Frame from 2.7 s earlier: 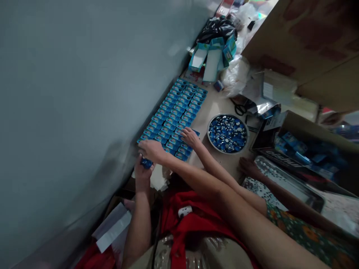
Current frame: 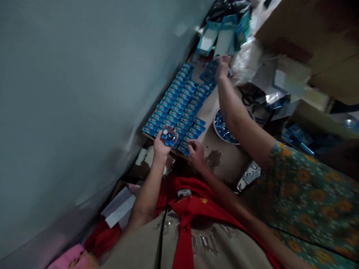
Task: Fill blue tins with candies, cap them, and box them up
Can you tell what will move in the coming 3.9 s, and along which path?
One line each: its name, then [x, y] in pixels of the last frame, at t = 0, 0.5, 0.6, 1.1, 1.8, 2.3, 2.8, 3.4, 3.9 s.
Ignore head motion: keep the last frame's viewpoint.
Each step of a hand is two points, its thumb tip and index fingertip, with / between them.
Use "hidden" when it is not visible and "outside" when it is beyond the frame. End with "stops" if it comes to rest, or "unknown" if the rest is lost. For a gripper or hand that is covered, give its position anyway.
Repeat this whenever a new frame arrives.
handful of blue caps: [168, 137] [170, 140] [175, 138] [194, 131] [194, 98] [201, 92] [205, 98] [207, 98] [202, 94]
left hand: [160, 132]/[166, 126] [168, 131]/[172, 130] unknown
right hand: [188, 144]/[185, 144] [169, 130]/[169, 132] [172, 130]/[173, 131] [200, 125]/[195, 123] [217, 79]/[214, 78] [210, 82]/[212, 82] [208, 90]/[205, 91] [212, 93]/[211, 93] [213, 84]/[211, 83]

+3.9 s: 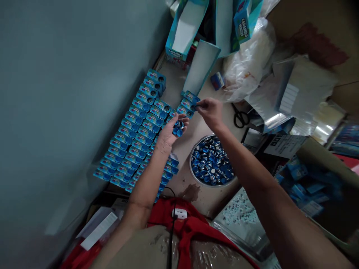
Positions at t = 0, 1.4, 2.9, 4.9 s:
handful of blue caps: [178, 128] [172, 122] [164, 135] [143, 112]
left hand: [178, 114]/[184, 114] [163, 108]/[172, 104] [163, 126]/[163, 118] [137, 101]/[139, 93]
right hand: [196, 110]/[194, 108] [187, 108]/[192, 108] [171, 130]/[171, 129] unknown

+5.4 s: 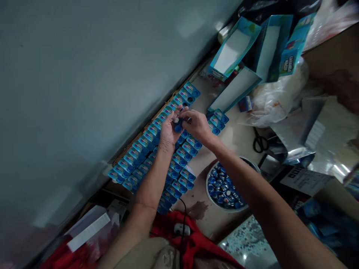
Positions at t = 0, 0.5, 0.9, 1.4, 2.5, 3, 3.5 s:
handful of blue caps: [178, 124] [173, 128] [175, 128] [170, 124] [173, 132] [163, 136] [165, 139]
left hand: [174, 111]/[182, 103] [167, 115]/[172, 108] [166, 114]/[170, 105] [164, 116]/[165, 108] [172, 123]/[173, 114] [155, 120]/[159, 114] [161, 128]/[166, 126]
right hand: [184, 123]/[178, 119] [192, 97]/[191, 96] [186, 102]/[191, 101] [186, 119]/[183, 118] [178, 138]/[176, 133] [182, 108]/[181, 108] [196, 134]/[196, 133]

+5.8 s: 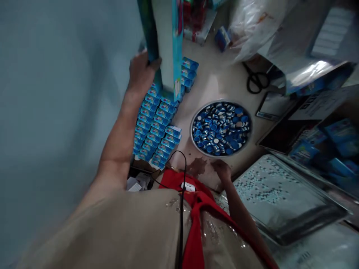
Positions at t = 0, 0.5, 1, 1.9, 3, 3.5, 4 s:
metal bowl of blue caps: [221, 129] [225, 127] [235, 117] stops
teal display box: [164, 49] [195, 171] [190, 163] [187, 168] stops
stack of blue tins: hidden [162, 161] [162, 161] [168, 153] [199, 143] [211, 143] [211, 143]
stack of blue tins: hidden [170, 145] [170, 145] [170, 145] [170, 145] [170, 143] [168, 161]
left hand: [157, 74]/[151, 83] [186, 169]/[186, 169] [181, 166]/[179, 162] [162, 163]/[165, 154] [184, 161]/[185, 150] [165, 160]/[164, 152] [165, 164]/[167, 161]
right hand: [210, 161]/[212, 165] [224, 146]/[224, 149] [221, 160]/[223, 159] [163, 161]/[169, 149] [187, 158]/[198, 142] [165, 146]/[178, 134] [167, 166]/[170, 152]

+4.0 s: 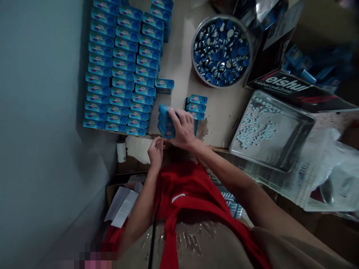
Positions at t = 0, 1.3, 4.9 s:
teal display box: [195, 121] [212, 122] [225, 109]
stack of blue tins: [167, 122] [207, 124] [228, 119]
left hand: [162, 139]/[162, 138] [204, 125]/[200, 116] unknown
right hand: [166, 134]/[166, 111] [200, 139]/[204, 118] outside

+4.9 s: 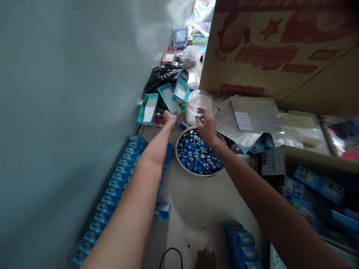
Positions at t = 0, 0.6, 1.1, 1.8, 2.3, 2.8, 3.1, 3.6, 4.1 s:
teal display box: [148, 110] [148, 110] [148, 110] [189, 191] [193, 206] [242, 230] stops
teal display box: hidden [178, 158] [204, 230] [211, 234] stops
teal display box: [181, 90] [236, 130] outside stops
right hand: [197, 116]/[197, 110] [216, 169]/[216, 172] outside/[208, 266] [249, 260]/[238, 252] [215, 159]/[211, 155] [206, 157]/[204, 154] [220, 154]/[215, 151] [204, 163]/[203, 163] [201, 171]/[199, 172]

